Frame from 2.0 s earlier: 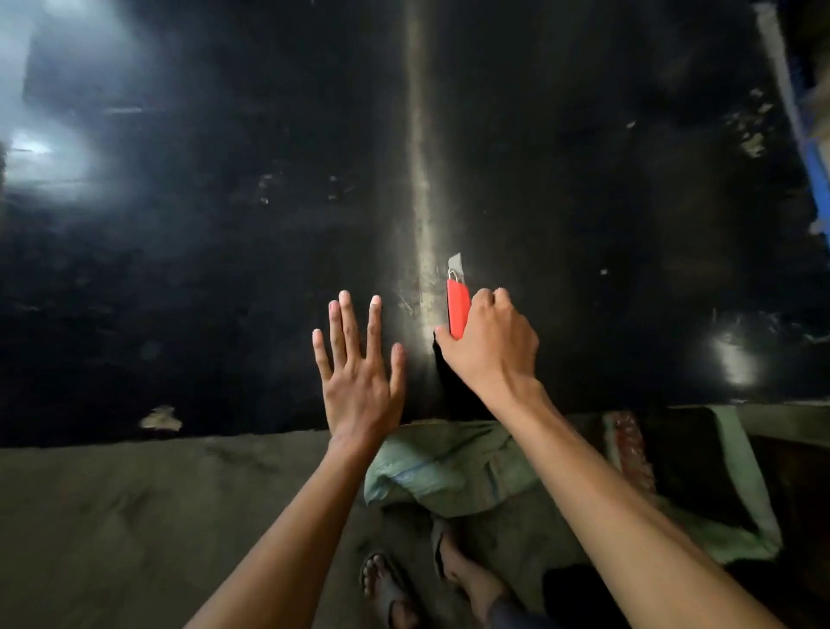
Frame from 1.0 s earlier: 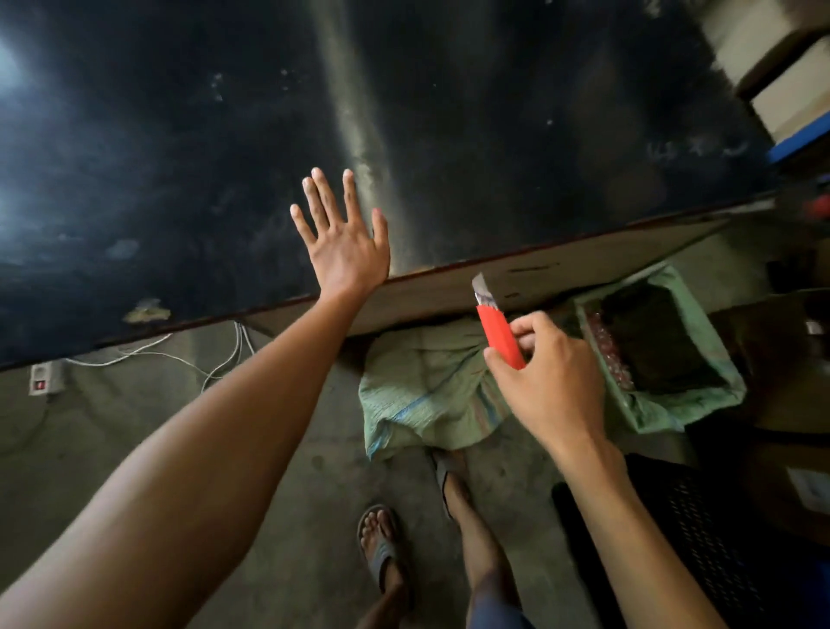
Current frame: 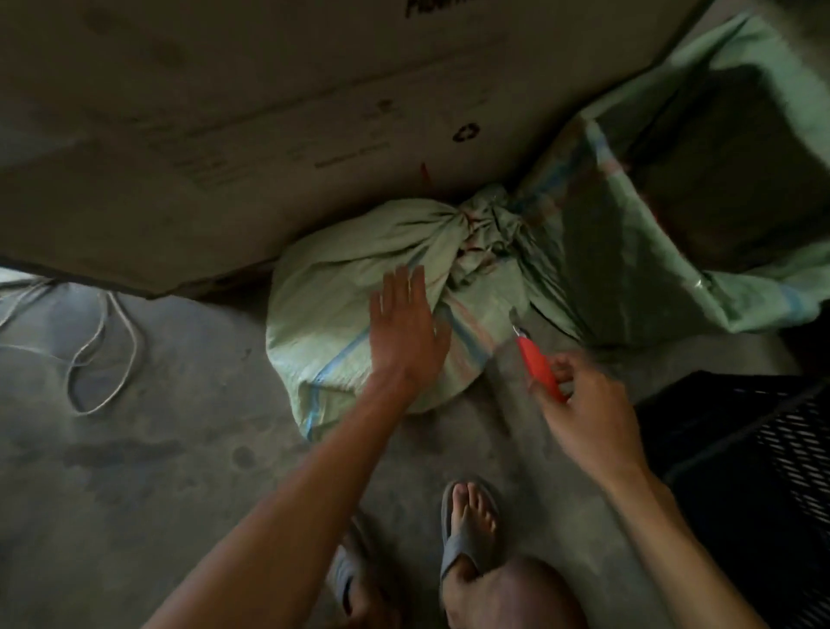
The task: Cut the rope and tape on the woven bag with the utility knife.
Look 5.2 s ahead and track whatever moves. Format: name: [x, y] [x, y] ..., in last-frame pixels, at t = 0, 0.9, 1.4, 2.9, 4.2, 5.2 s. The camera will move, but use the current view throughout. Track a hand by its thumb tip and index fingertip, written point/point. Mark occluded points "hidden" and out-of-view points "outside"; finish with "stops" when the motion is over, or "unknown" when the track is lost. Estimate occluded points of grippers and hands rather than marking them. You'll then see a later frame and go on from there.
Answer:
red utility knife: [538, 363] [509, 305] [393, 352] [368, 351] [421, 426] [440, 431]
green woven sack with stripes: [383, 311] [393, 337] [388, 357] [355, 401] [370, 399] [378, 412]
left hand: [443, 317]/[413, 265] [446, 269]/[416, 251] [328, 288]/[331, 293] [298, 327]/[312, 291] [343, 350]/[340, 327] [379, 361]/[380, 347]
right hand: [525, 382]/[539, 375] [492, 301]/[500, 284] [362, 353]/[370, 324] [365, 351]/[346, 341] [416, 447]/[404, 417] [448, 454]/[422, 414]

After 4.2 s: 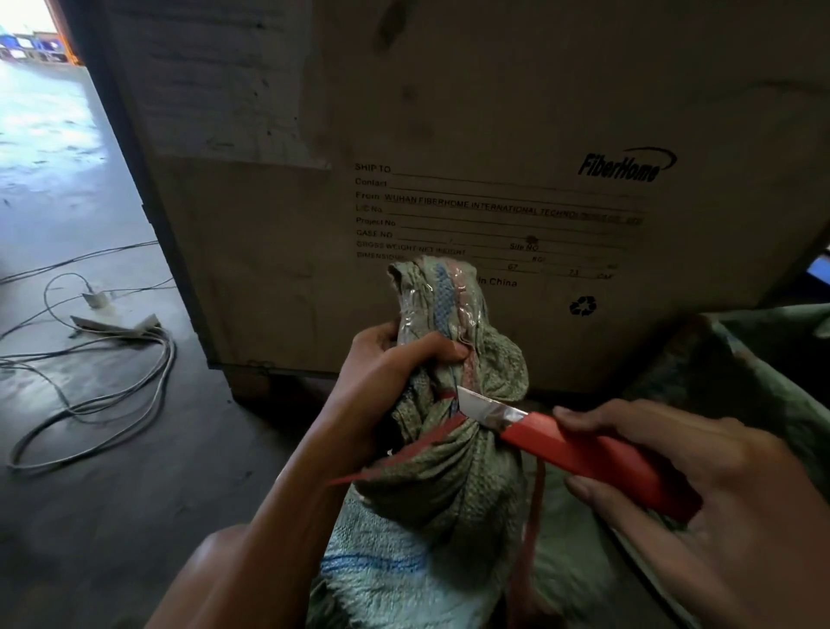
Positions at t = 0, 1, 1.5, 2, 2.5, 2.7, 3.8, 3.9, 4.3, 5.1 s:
red utility knife: [577, 451] [604, 486] [565, 453] [541, 419] [569, 335] [613, 330] [528, 354] [524, 354] [519, 351] [511, 371]
green woven sack with stripes: [434, 499] [435, 540] [426, 516] [426, 495] [408, 487] [459, 503] [423, 473] [424, 472] [430, 470] [424, 484]
left hand: [461, 353]/[456, 346] [490, 405]/[489, 399] [448, 346]/[438, 330] [429, 333]/[426, 326] [493, 394]/[486, 392] [508, 388]/[480, 371] [404, 379]/[404, 361] [405, 382]/[409, 358] [412, 384]/[421, 352] [413, 309]/[445, 342]
right hand: [556, 502]/[546, 432] [622, 537]/[569, 456] [577, 509]/[539, 425] [526, 465]/[532, 402] [533, 366]/[573, 328] [582, 345]/[612, 312] [539, 360]/[518, 355] [534, 362]/[517, 355] [534, 359]/[517, 356] [507, 381]/[503, 351]

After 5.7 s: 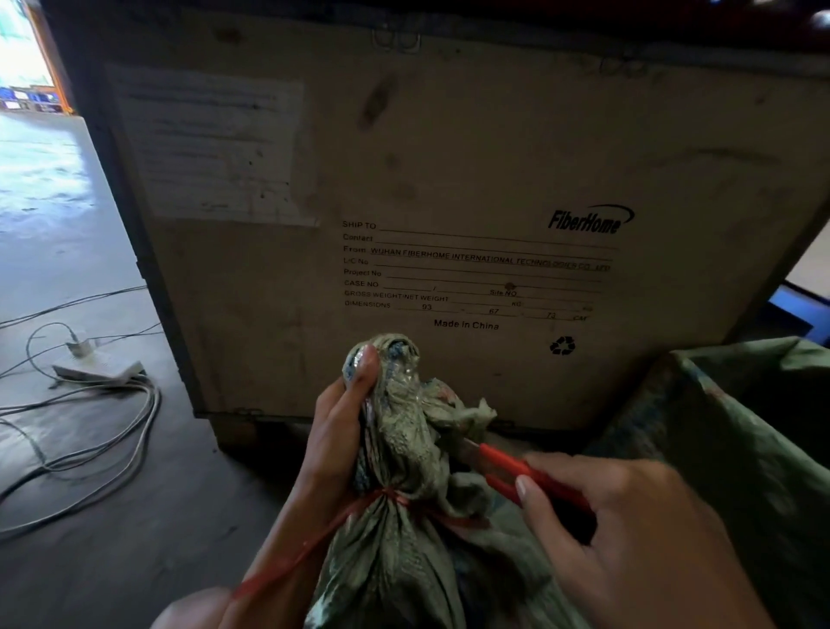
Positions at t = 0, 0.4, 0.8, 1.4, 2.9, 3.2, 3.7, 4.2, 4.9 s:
red utility knife: [521, 475] [582, 397] [538, 405] [572, 389] [481, 416] [470, 414] [460, 445] [514, 417] [523, 392]
green woven sack with stripes: [402, 532] [441, 558] [441, 566] [459, 561] [408, 552] [407, 549] [395, 552] [408, 556] [434, 563]
left hand: [377, 353]/[413, 376] [412, 367]/[444, 391] [448, 401]/[455, 392] [433, 398]/[454, 391] [396, 382]/[380, 396] [384, 376]/[372, 394] [360, 370]/[350, 390] [378, 370]/[389, 386] [450, 443]/[464, 404]
right hand: [499, 477]/[481, 443] [522, 428]/[555, 400] [474, 436]/[515, 404] [518, 436]/[544, 394] [469, 420]/[472, 415] [462, 423]/[465, 412] [444, 448]/[452, 428] [478, 435]/[499, 423] [483, 420]/[507, 393]

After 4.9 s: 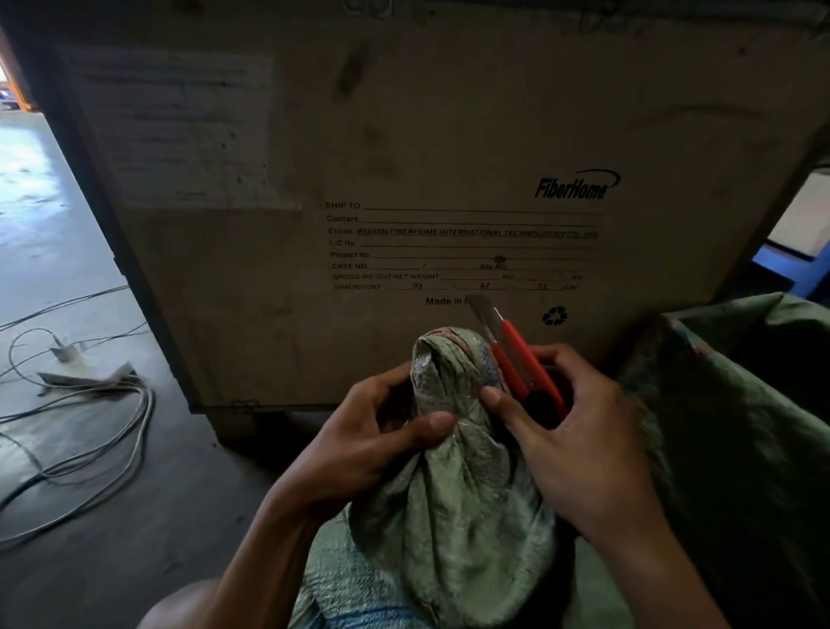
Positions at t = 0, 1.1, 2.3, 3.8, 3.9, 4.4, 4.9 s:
red utility knife: [519, 361] [508, 370] [568, 345] outside outside outside outside
green woven sack with stripes: [441, 532] [427, 526] [427, 508] [444, 572] [446, 570] [444, 567] [429, 573]
left hand: [449, 416]/[461, 377] [414, 410]/[408, 341] [340, 396]/[341, 378] [462, 426]/[447, 370] [465, 430]/[455, 378] [463, 422]/[441, 372] [456, 400]/[440, 370]
right hand: [481, 391]/[503, 363] [469, 403]/[488, 365] [526, 372]/[546, 342] [629, 627]/[659, 625] outside outside [493, 436]/[492, 424]

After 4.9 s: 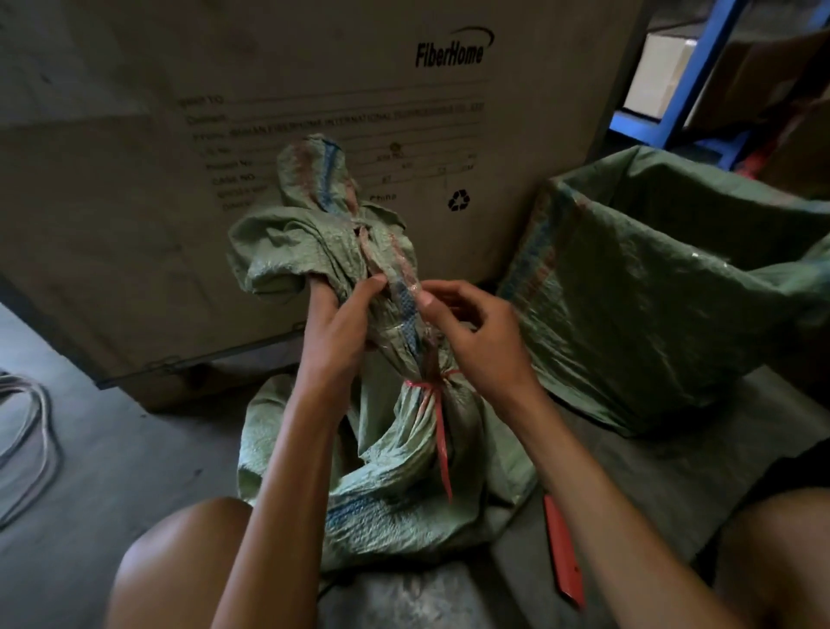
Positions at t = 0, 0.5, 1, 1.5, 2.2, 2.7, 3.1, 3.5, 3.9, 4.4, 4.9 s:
red utility knife: [562, 545] [562, 545] [562, 545] [562, 545] [560, 534] [571, 462] [514, 293] [462, 320] [465, 331] stops
green woven sack with stripes: [389, 428] [408, 436] [410, 427] [412, 427] [415, 428] [408, 424] [394, 419] [364, 419] stops
left hand: [380, 277]/[358, 258] [446, 349]/[390, 271] [412, 325]/[381, 248] [403, 329]/[381, 257] [412, 314]/[381, 261] [409, 304]/[351, 271] [389, 280]/[382, 281] [377, 271]/[362, 274] [374, 268]/[362, 297] [375, 273]/[366, 282] [371, 261]/[356, 293]
right hand: [420, 300]/[417, 293] [465, 264]/[470, 255] [467, 303]/[465, 276] [476, 309]/[481, 270] [549, 518]/[564, 510] [554, 473]/[579, 473] [515, 308]/[505, 298] [453, 341]/[460, 321] [456, 356]/[463, 336] [454, 349]/[462, 321] [453, 351]/[471, 322]

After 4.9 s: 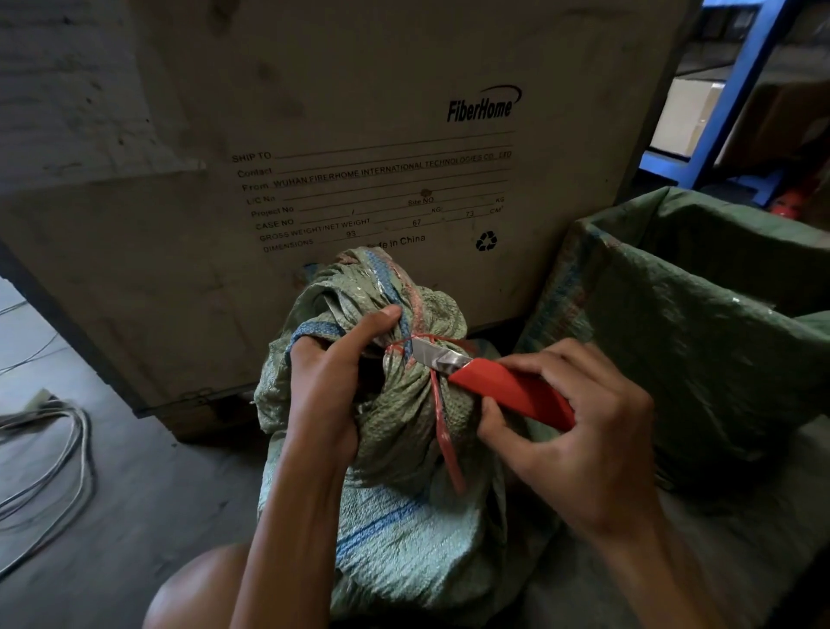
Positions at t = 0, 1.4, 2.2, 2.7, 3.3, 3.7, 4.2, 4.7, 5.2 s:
red utility knife: [498, 384] [612, 379] [617, 505] [620, 573] stops
green woven sack with stripes: [389, 467] [422, 480] [432, 486] [428, 465] [438, 443] [457, 443] [451, 446] [434, 446] [435, 454]
left hand: [404, 309]/[386, 335] [455, 342]/[426, 367] [445, 349]/[424, 356] [429, 340]/[429, 361] [414, 335]/[395, 294] [358, 334]/[354, 316] [348, 324]/[354, 311] [288, 350]/[283, 333] [406, 372]/[377, 379]
right hand: [484, 401]/[503, 371] [593, 373]/[610, 370] [603, 553]/[625, 558] [453, 316]/[470, 302] [520, 328]/[513, 293] [562, 322]/[536, 300] [569, 325]/[555, 317] [621, 316]/[612, 312] [551, 270]/[521, 288]

